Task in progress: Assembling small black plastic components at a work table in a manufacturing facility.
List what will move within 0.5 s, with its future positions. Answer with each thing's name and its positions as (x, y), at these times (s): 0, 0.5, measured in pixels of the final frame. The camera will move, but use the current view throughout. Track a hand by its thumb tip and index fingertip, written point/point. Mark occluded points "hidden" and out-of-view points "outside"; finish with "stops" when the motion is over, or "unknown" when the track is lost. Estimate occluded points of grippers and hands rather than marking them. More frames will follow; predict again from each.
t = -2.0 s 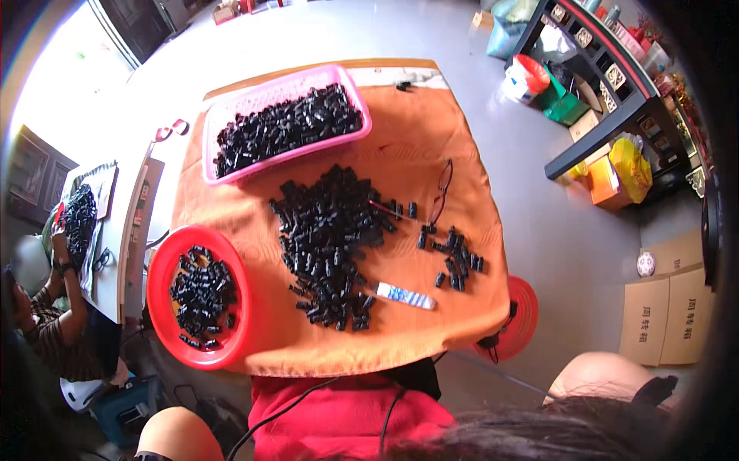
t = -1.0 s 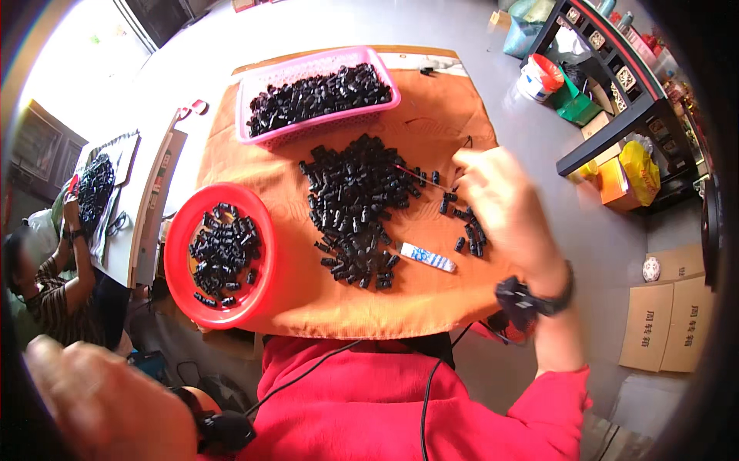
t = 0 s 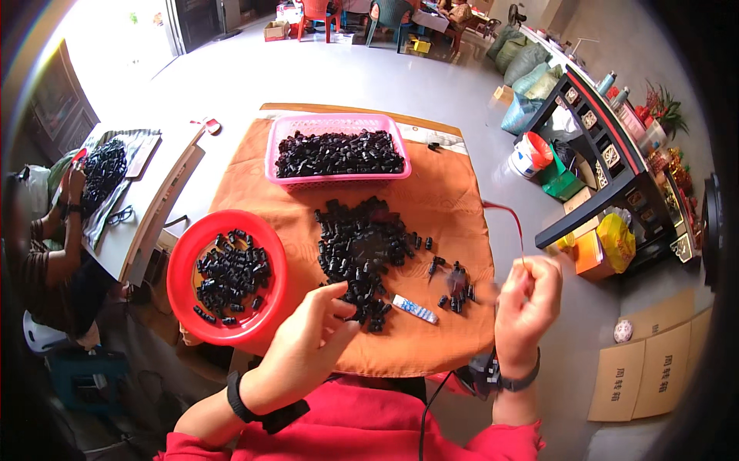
red-framed eyeglasses: (491, 282) (444, 402)
left hand: (353, 330)/(340, 287) (339, 376)/(362, 364)
right hand: (517, 269)/(520, 266) (544, 413)/(542, 384)

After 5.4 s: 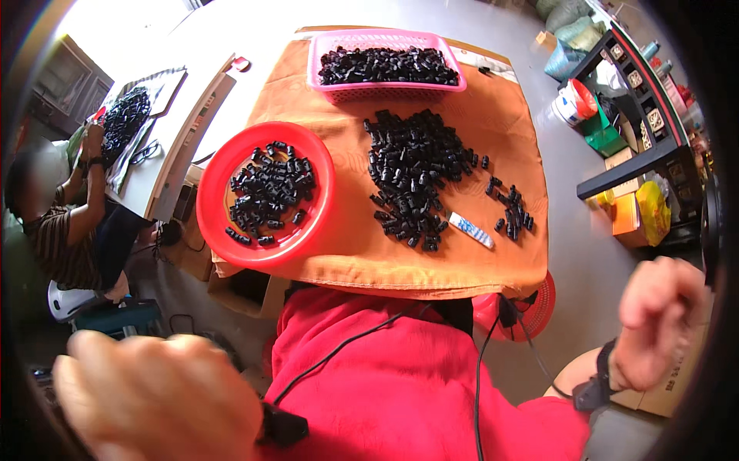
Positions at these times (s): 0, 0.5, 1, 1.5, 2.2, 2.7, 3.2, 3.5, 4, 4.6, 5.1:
small knife with blue and white handle: (471, 230) (471, 230) (471, 230) (470, 225) (482, 222) (475, 210) (468, 195) (462, 202) (456, 200) (452, 187) (449, 192)
small black plastic part: hidden hidden hidden hidden hidden (427, 233) (425, 223) (429, 230) (427, 226) (422, 216) (423, 225)
right hand: (675, 315)/(653, 289) (529, 236)/(515, 217) (493, 234)/(492, 213) (468, 241)/(473, 222) (477, 233)/(479, 226) (460, 230)/(453, 213) (459, 212)/(453, 212) (442, 221)/(449, 217) (431, 223)/(434, 213) (458, 212)/(453, 197) (452, 211)/(455, 202)

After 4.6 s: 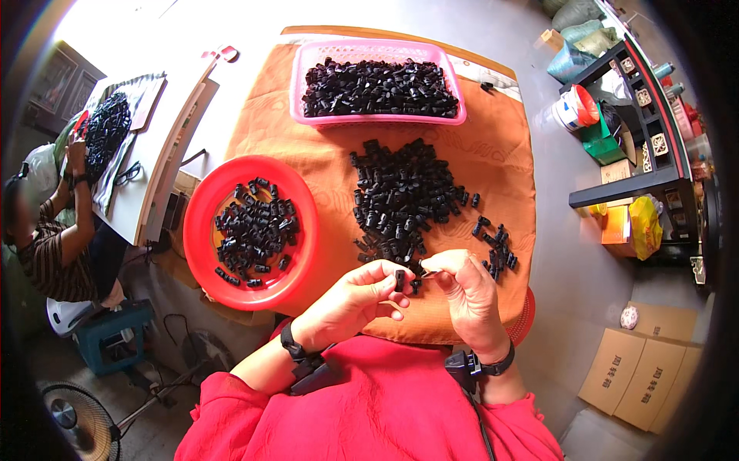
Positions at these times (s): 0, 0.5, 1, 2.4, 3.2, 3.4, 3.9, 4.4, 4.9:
small knife with blue and white handle: (427, 275) (425, 282) (422, 281) (403, 298) (402, 296) (440, 285) (406, 301) (404, 301) (435, 283)
small black plastic part: (400, 280) (400, 285) (399, 282) (401, 286) (399, 286) (391, 293) (399, 290) (398, 292) (385, 282)
left hand: (392, 278)/(408, 277) (394, 272)/(413, 284) (393, 267)/(406, 279) (394, 275)/(405, 285) (393, 278)/(401, 283) (391, 282)/(398, 291) (393, 278)/(405, 287) (392, 278)/(402, 287) (380, 269)/(396, 276)
right hand: (436, 275)/(431, 264) (429, 276)/(433, 266) (429, 276)/(433, 269) (414, 284)/(419, 251) (414, 278)/(420, 252) (444, 269)/(450, 245) (416, 288)/(420, 257) (416, 284)/(418, 260) (446, 266)/(445, 249)

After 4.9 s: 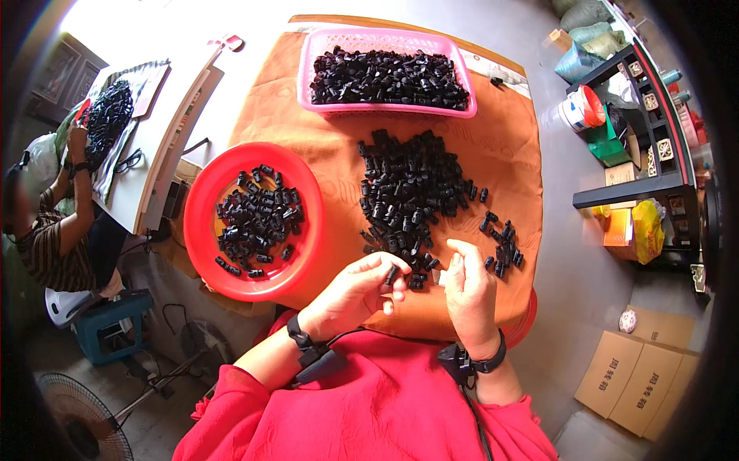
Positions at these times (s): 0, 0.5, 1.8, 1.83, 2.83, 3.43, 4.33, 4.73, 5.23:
small knife with blue and white handle: (442, 278) (443, 276) (425, 302) (425, 302) (428, 309) (426, 309) (423, 313) (424, 312) (443, 292)
small black plastic part: hidden hidden (423, 273) (423, 273) (421, 284) (418, 292) (414, 295) (417, 294) (376, 267)
left hand: (386, 262)/(403, 269) (408, 260)/(408, 243) (406, 268)/(416, 272) (407, 268)/(416, 273) (414, 274)/(421, 286) (417, 279)/(416, 294) (414, 280)/(420, 293) (411, 283)/(418, 293) (386, 244)/(393, 248)
right hand: (453, 261)/(453, 244) (454, 260)/(452, 247) (432, 279)/(434, 273) (431, 279)/(434, 273) (429, 284)/(427, 271) (429, 280)/(420, 281) (422, 284)/(416, 283) (424, 283)/(419, 270) (445, 263)/(437, 256)

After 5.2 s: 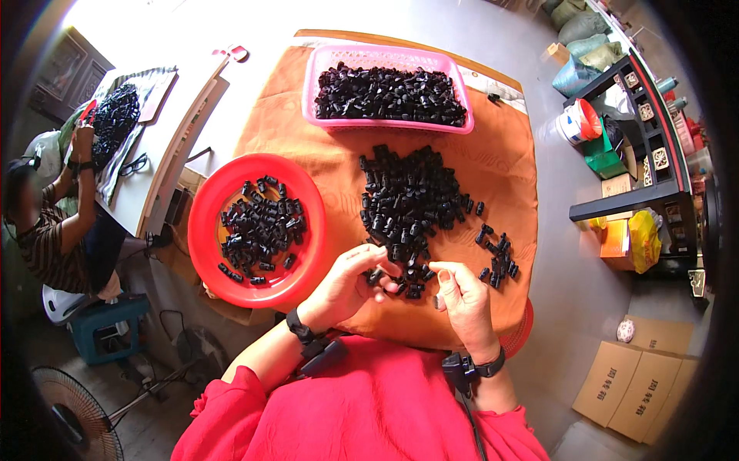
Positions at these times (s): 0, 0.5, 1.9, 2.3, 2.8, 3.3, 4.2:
small knife with blue and white handle: (440, 302) (438, 307) (401, 360) (397, 361) (392, 369) (393, 368) (384, 368)
left hand: (385, 255)/(392, 259) (396, 265)/(386, 246) (386, 330)/(395, 341) (381, 327)/(389, 339) (377, 325)/(386, 337) (377, 330)/(392, 330) (383, 323)/(391, 333)
right hand: (441, 273)/(434, 267) (440, 279)/(432, 273) (400, 339)/(396, 325) (396, 336)/(395, 331) (392, 346)/(396, 332) (396, 342)/(402, 329) (383, 344)/(388, 325)

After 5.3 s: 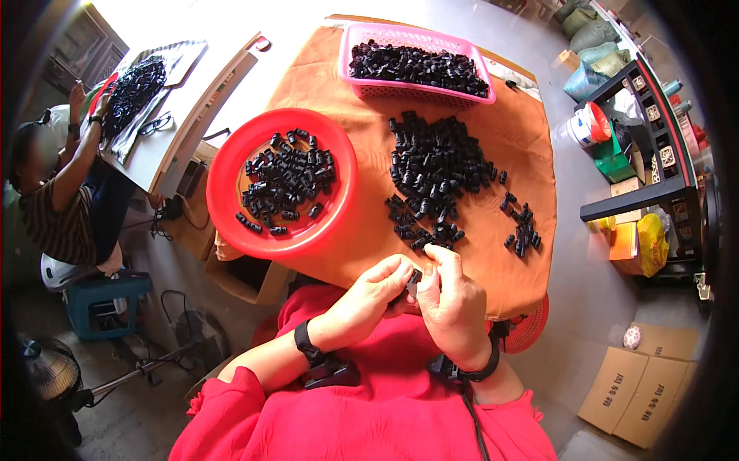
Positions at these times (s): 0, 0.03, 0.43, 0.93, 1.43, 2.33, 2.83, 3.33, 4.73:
small knife with blue and white handle: (415, 290) (415, 290) (413, 285) (412, 282) (414, 280) (444, 272) (414, 287) (411, 286) (414, 299)
right hand: (427, 273)/(432, 250) (427, 272)/(432, 249) (428, 266)/(431, 244) (425, 266)/(428, 243) (425, 264)/(427, 244) (449, 258)/(454, 236) (427, 268)/(427, 249) (424, 269)/(425, 251) (416, 272)/(423, 268)

